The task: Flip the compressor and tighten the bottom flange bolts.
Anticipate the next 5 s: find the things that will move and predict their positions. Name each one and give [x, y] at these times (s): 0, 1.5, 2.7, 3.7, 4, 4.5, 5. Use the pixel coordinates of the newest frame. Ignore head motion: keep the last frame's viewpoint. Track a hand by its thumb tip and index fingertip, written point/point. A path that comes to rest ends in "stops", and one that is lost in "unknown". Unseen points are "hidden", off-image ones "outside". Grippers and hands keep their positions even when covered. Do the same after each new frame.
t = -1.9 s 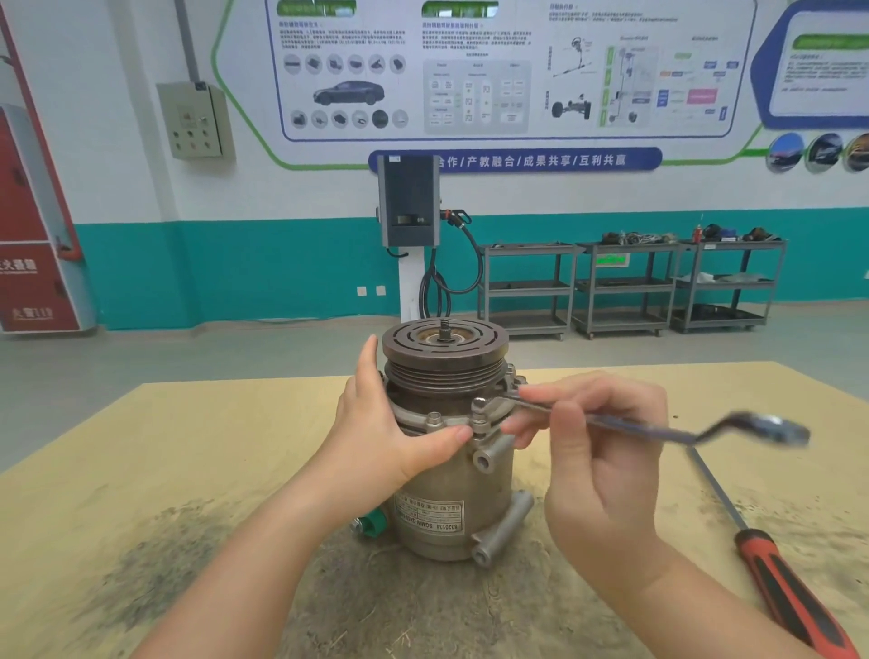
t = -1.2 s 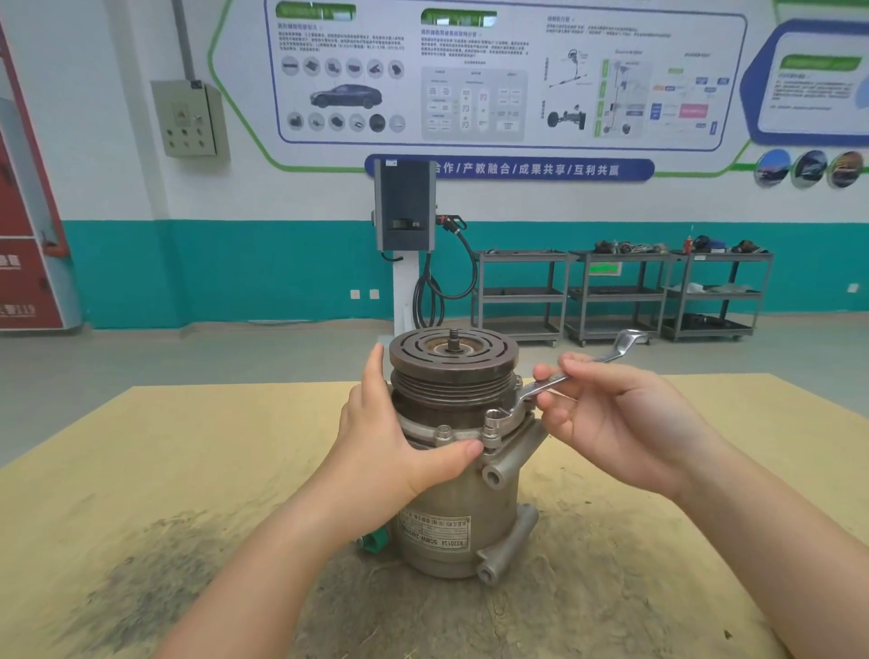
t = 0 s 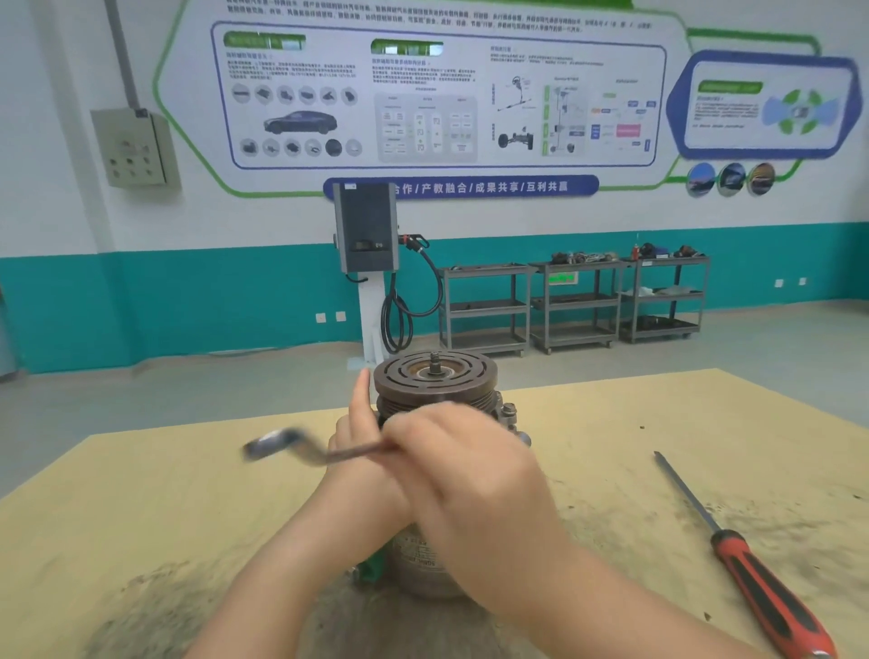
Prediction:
metal compressor with pulley: [434, 391] [434, 408] [443, 478] stops
silver offset ring wrench: [369, 448] [380, 516] [607, 443] [558, 401] [598, 421] [625, 422] [587, 411]
left hand: [441, 477]/[374, 364] [444, 460]/[363, 355] [475, 484]/[364, 355] stops
right hand: [398, 424]/[380, 415] [394, 457]/[379, 463] [545, 399]/[500, 412] [553, 386]/[548, 380] [578, 406]/[568, 402] [569, 392]/[557, 391] [575, 401]/[575, 393]

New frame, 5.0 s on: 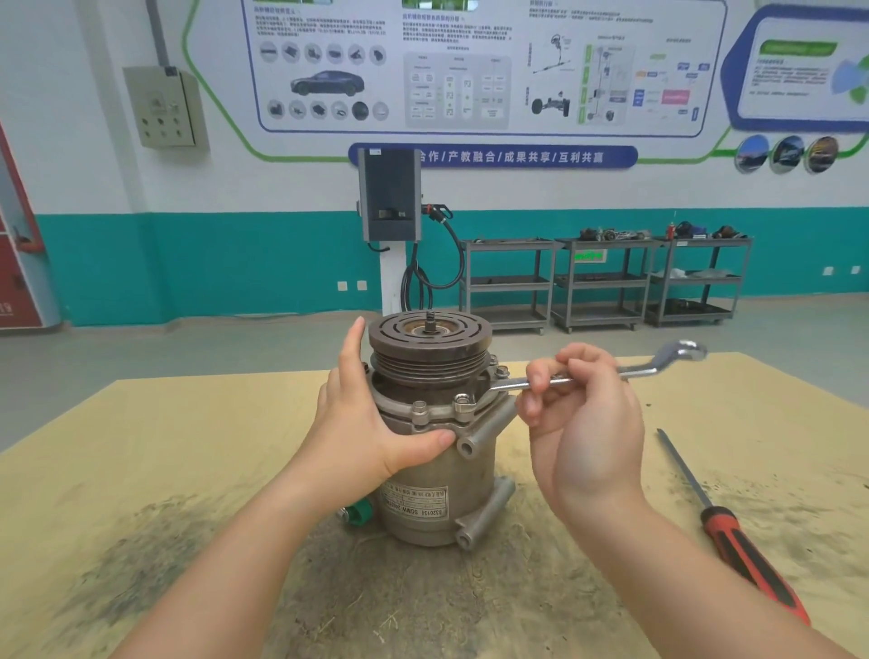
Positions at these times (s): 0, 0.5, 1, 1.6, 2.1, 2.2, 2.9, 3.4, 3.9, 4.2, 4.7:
metal compressor with pulley: [433, 432] [434, 431] [417, 452] stops
silver offset ring wrench: [577, 376] [624, 464] [597, 363] [472, 493] [601, 337] [578, 353] [605, 367] [603, 366] [499, 468] [606, 344] [606, 381]
left hand: [459, 437]/[365, 306] [473, 435]/[361, 313] [448, 444]/[323, 351] [429, 460]/[365, 377] [424, 450]/[360, 368] [425, 452]/[359, 367] [427, 450]/[351, 364] [429, 447]/[359, 365] [428, 458]/[354, 366] [427, 451]/[352, 364] [427, 447]/[351, 355]
right hand: [566, 366]/[565, 357] [556, 385]/[525, 365] [582, 358]/[583, 343] [427, 432]/[436, 439] [582, 331]/[594, 297] [564, 350]/[575, 318] [584, 343]/[569, 346] [594, 331]/[583, 345] [450, 418]/[449, 418] [604, 315]/[583, 325] [616, 351]/[583, 365]

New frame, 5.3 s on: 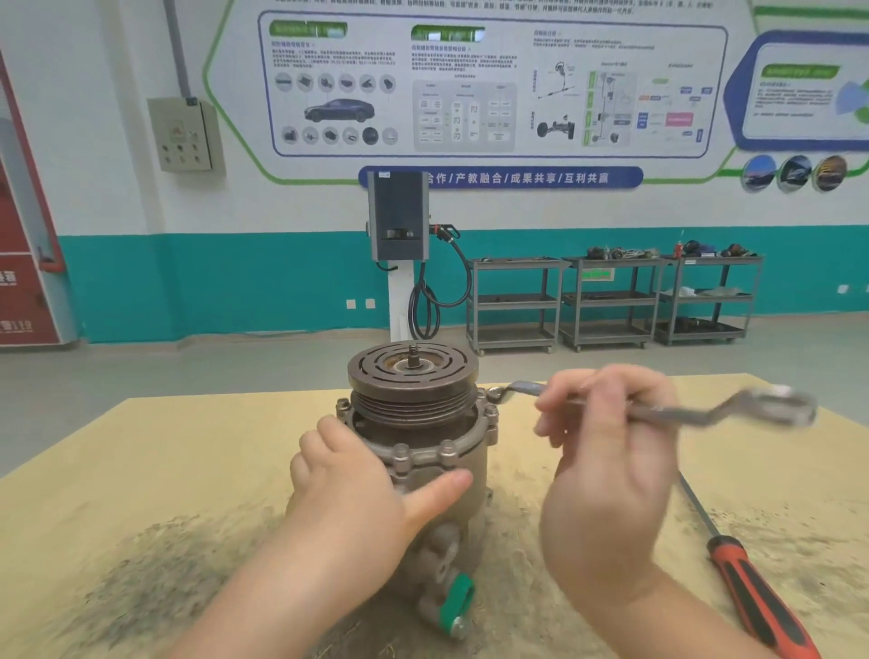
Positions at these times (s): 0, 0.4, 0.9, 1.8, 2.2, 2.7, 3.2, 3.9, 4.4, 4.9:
metal compressor with pulley: [420, 473] [423, 484] [421, 488] [426, 484] [436, 513] [437, 528] [436, 531] [433, 530] [435, 533] [434, 545]
silver offset ring wrench: [631, 409] [600, 391] [601, 526] [616, 418] [689, 501] [710, 451] [675, 437] [601, 605] [632, 434] [624, 413]
left hand: [476, 465]/[360, 424] [427, 467]/[356, 356] [421, 483]/[392, 373] [407, 485]/[386, 394] [420, 519]/[384, 409] [419, 524]/[365, 399] [411, 525]/[363, 404] [425, 525]/[374, 410] [415, 530]/[370, 403] [440, 606]/[356, 409]
right hand: [608, 378]/[585, 386] [602, 378]/[594, 369] [535, 464]/[491, 485] [595, 402]/[597, 389] [606, 445]/[623, 455] [675, 415]/[660, 390] [680, 403]/[671, 414] [505, 534]/[474, 540] [660, 403]/[634, 418] [649, 377]/[624, 405]

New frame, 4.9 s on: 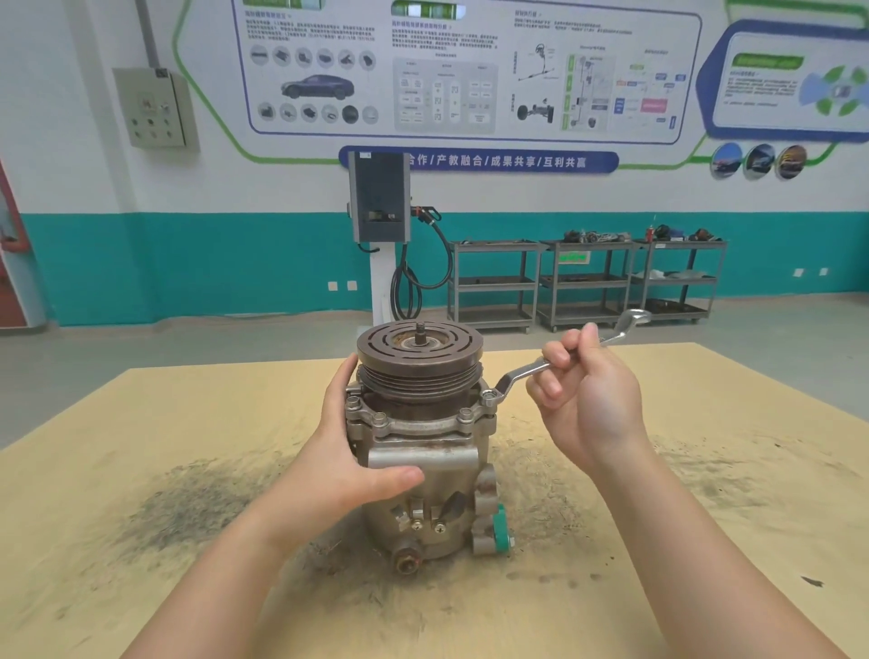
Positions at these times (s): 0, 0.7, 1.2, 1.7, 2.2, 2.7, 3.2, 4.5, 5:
metal compressor with pulley: [422, 444] [421, 442] [424, 442] [424, 443] [425, 442] [439, 443] stops
silver offset ring wrench: [568, 355] [516, 454] [582, 374] [601, 379] [663, 394] [614, 371] [522, 464] [602, 434] [651, 377]
left hand: [428, 481]/[360, 350] [425, 473]/[368, 368] [423, 472]/[371, 372] [427, 472]/[374, 371] [435, 473]/[373, 371] [437, 428]/[358, 357] [448, 450]/[380, 371] [429, 441]/[377, 374] [425, 440]/[373, 373]
right hand: [588, 328]/[566, 347] [495, 416]/[467, 423] [601, 353]/[585, 367] [609, 356]/[592, 379] [655, 364]/[622, 381] [615, 353]/[610, 372] [487, 412]/[479, 436] [552, 401]/[531, 395] [639, 354]/[610, 372]

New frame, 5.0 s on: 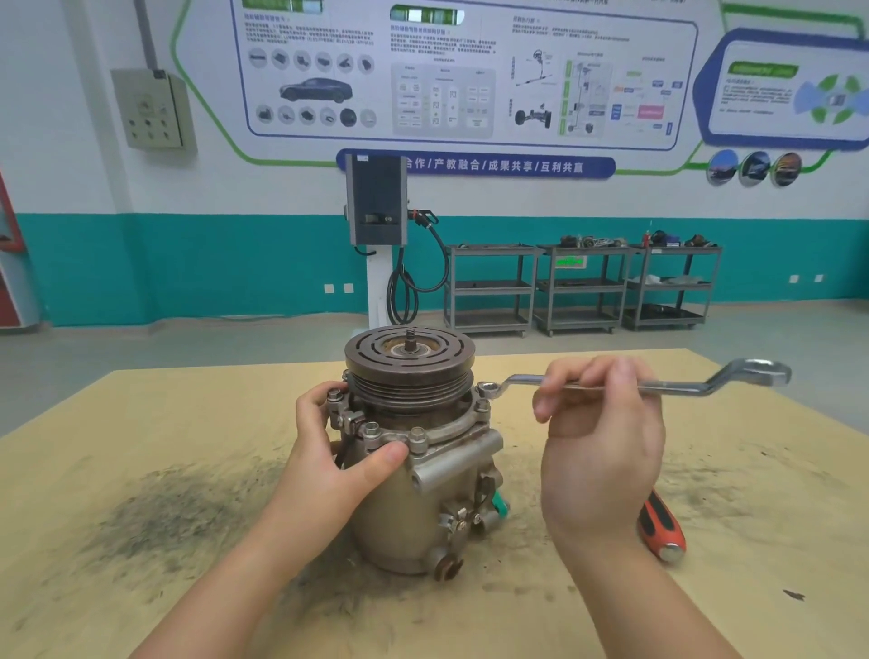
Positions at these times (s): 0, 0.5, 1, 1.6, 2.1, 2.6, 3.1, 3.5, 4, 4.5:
silver offset ring wrench: [625, 386] [581, 390] [615, 417] [614, 381] [590, 387] [468, 486] [584, 383] [615, 421] [577, 437] [582, 382]
right hand: [613, 362]/[583, 381] [578, 373]/[584, 386] [612, 373]/[561, 405] [601, 360]/[585, 385] [584, 373]/[584, 388] [447, 430]/[437, 452] [579, 367]/[582, 382] [589, 392]/[556, 413] [525, 392]/[498, 405] [573, 372]/[574, 371]

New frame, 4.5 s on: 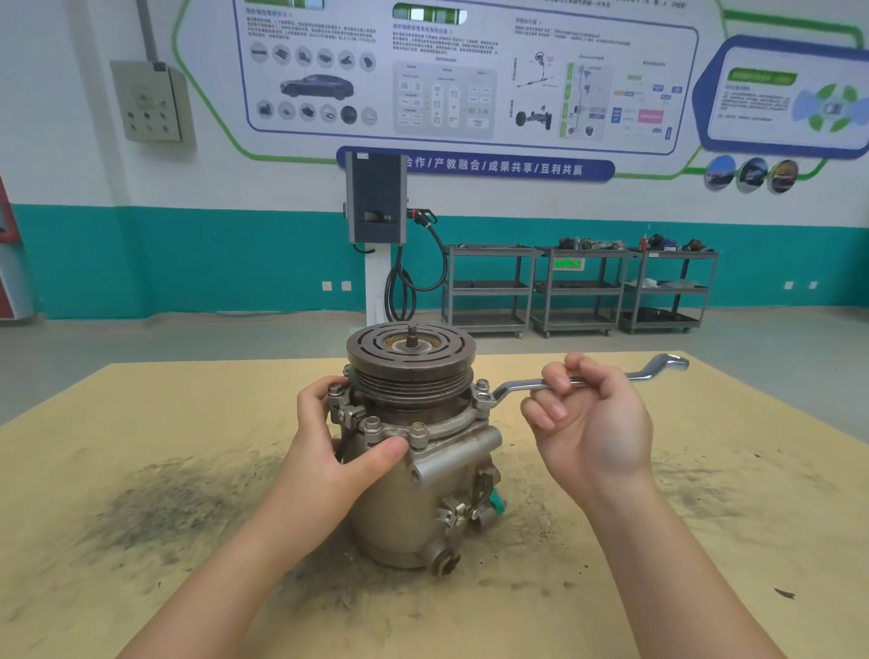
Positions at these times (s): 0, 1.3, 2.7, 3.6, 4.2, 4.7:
silver offset ring wrench: [581, 380] [593, 381] [586, 390] [527, 476] [596, 402] [511, 470]
left hand: [401, 443]/[345, 371] [400, 443]/[347, 372] [368, 405]/[305, 376] [399, 460]/[342, 359] [388, 449]/[349, 358] [391, 452]/[356, 369]
right hand: [571, 370]/[573, 370] [577, 370]/[574, 366] [572, 381]/[569, 370] [486, 407]/[466, 397] [587, 370]/[576, 371] [478, 419]/[445, 427]

